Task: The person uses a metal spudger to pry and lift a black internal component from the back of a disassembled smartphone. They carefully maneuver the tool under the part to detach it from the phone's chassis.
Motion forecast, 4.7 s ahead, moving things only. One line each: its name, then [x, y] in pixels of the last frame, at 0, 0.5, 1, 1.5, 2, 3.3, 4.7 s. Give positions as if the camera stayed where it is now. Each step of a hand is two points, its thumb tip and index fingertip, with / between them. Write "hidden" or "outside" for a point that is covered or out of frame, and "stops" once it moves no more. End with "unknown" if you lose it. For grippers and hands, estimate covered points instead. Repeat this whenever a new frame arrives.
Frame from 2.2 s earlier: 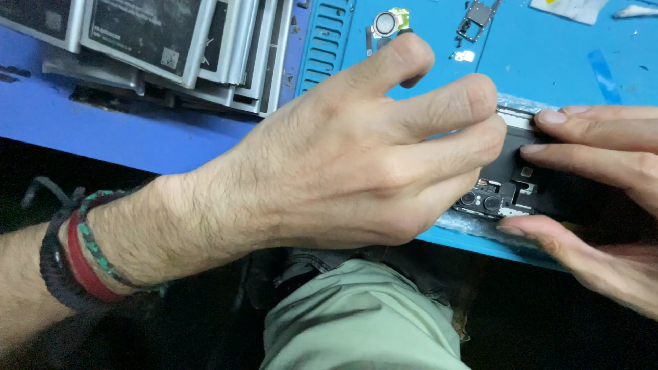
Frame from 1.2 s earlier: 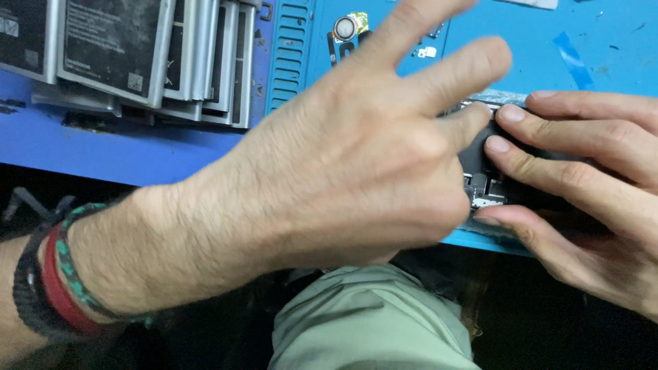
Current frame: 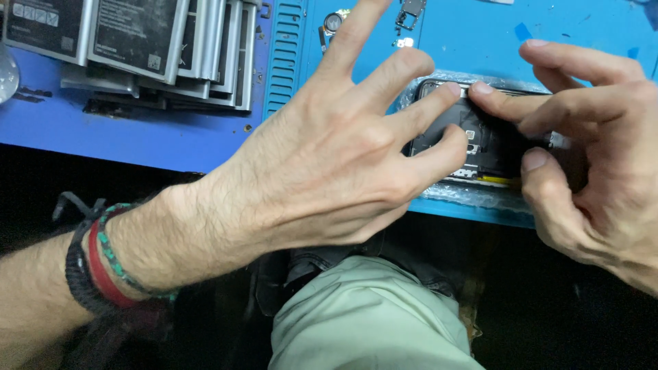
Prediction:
black internal phone cover with graphite sheet: [485, 136] [489, 140] [484, 131] [485, 129] [479, 129] [479, 128] [471, 137]
left hand: [413, 151]/[436, 131] [438, 211]/[413, 133] [417, 209]/[452, 109] [419, 196]/[427, 124] [409, 210]/[466, 119] [396, 180]/[459, 125] [389, 160]/[453, 120]
right hand: [543, 148]/[512, 110] [555, 126]/[537, 90] [525, 179]/[484, 142] [544, 186]/[479, 148] [533, 190]/[478, 145] [470, 245]/[452, 186] [466, 214]/[429, 167]

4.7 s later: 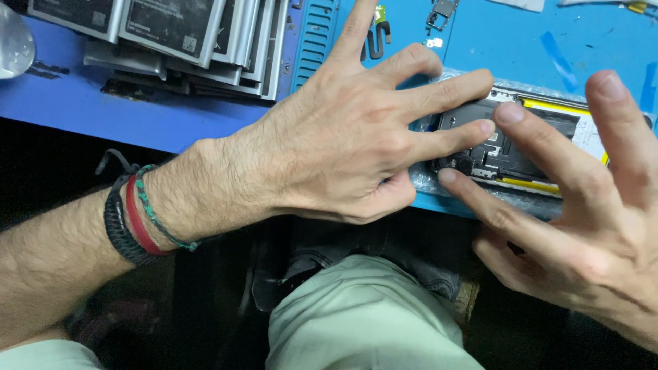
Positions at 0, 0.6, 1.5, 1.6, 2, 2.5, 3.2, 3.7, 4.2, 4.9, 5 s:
left hand: [415, 160]/[486, 124] [423, 164]/[477, 125] [418, 178]/[486, 117] [424, 178]/[487, 119] [417, 147]/[500, 75] [441, 197]/[451, 179] [409, 184]/[457, 171] [483, 153]/[490, 86] [473, 163]/[484, 86] stops
right hand: [487, 217]/[454, 169] [504, 204]/[436, 173] [519, 222]/[474, 176] [507, 239]/[476, 182] [536, 210]/[480, 175] [547, 211]/[477, 171] [547, 219]/[478, 180] [536, 223]/[476, 172] unknown

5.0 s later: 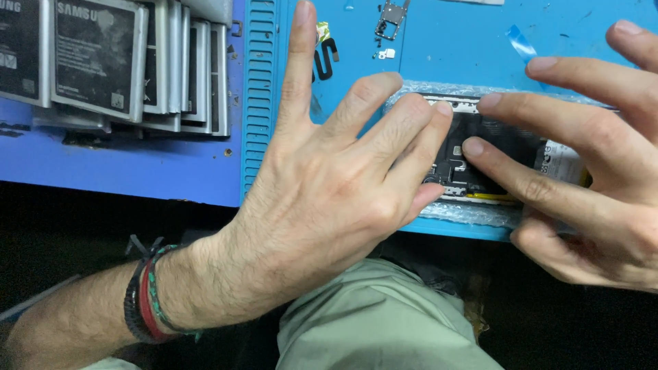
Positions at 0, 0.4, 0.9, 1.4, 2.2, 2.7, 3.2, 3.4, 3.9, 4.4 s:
black internal phone cover with graphite sheet: [469, 150] [482, 144] [481, 139] [468, 151] [476, 146] [483, 155] [482, 148] [484, 148] [475, 146] [475, 146]
left hand: [440, 176]/[434, 103] [462, 184]/[466, 109] [456, 191]/[468, 109] [440, 160]/[471, 115] [442, 175]/[469, 114] [441, 145]/[462, 112] [445, 169]/[466, 155] [452, 187]/[473, 159] [479, 236]/[476, 157] [452, 166]/[481, 159]
right hand: [529, 202]/[467, 144] [546, 191]/[468, 146] [546, 183]/[469, 140] [548, 179]/[472, 143] [531, 230]/[473, 187] [533, 244]/[466, 194] [549, 229]/[473, 195] [540, 226]/[472, 194] [646, 228]/[641, 156] outside

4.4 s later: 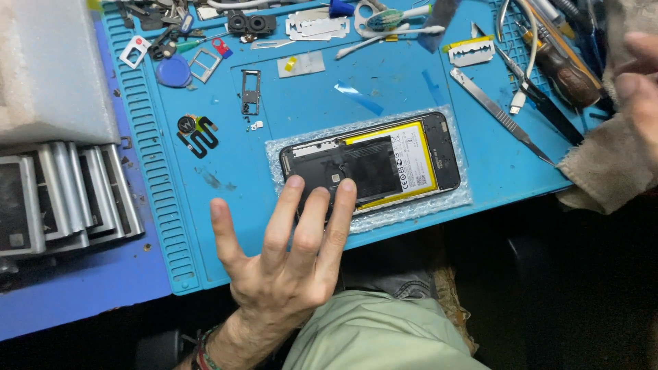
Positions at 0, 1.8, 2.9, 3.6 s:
left hand: [336, 194]/[351, 183] [325, 211]/[331, 190] [338, 202]/[339, 189] [332, 206]/[339, 183]

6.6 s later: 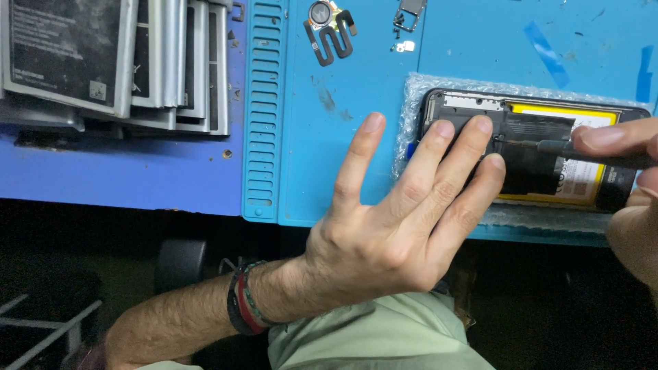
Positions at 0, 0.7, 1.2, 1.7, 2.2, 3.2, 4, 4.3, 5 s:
dark precision screwdriver: [607, 156] [606, 154] [610, 139] [611, 130] [610, 128] [616, 127] [628, 111] [629, 119] [631, 126]
right hand: [645, 157]/[594, 140] [643, 154]/[594, 135] [628, 207]/[635, 88] outside/[610, 134] [644, 152]/[611, 104] [631, 153]/[602, 145] [609, 104]/[570, 74] [657, 148]/[591, 49] [578, 116]/[561, 121]

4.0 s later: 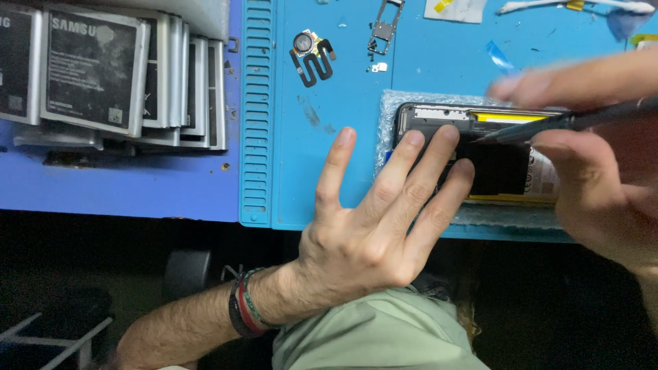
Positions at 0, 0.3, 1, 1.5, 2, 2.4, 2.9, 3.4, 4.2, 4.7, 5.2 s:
dark precision screwdriver: [576, 121] [568, 129] [579, 134] [583, 126] [606, 126] [606, 128] [609, 120] [615, 97] [596, 78] [575, 71] [555, 76]
left hand: [450, 197]/[469, 163] [448, 198]/[469, 161] [453, 199]/[468, 164] [443, 203]/[466, 168] outside/[341, 26] [352, 2]/[356, 47] outside [410, 98]/[424, 160] [461, 105]/[461, 121] [477, 159]/[444, 124] [456, 158]/[449, 64]
right hand: [556, 116]/[526, 90] [587, 153]/[536, 69] [533, 126]/[522, 131] [523, 104]/[531, 123] [563, 109]/[576, 105] [597, 118]/[586, 102] [608, 97]/[580, 102] [633, 107]/[636, 101] [552, 66]/[566, 60] [546, 57]/[552, 45] [543, 89]/outside

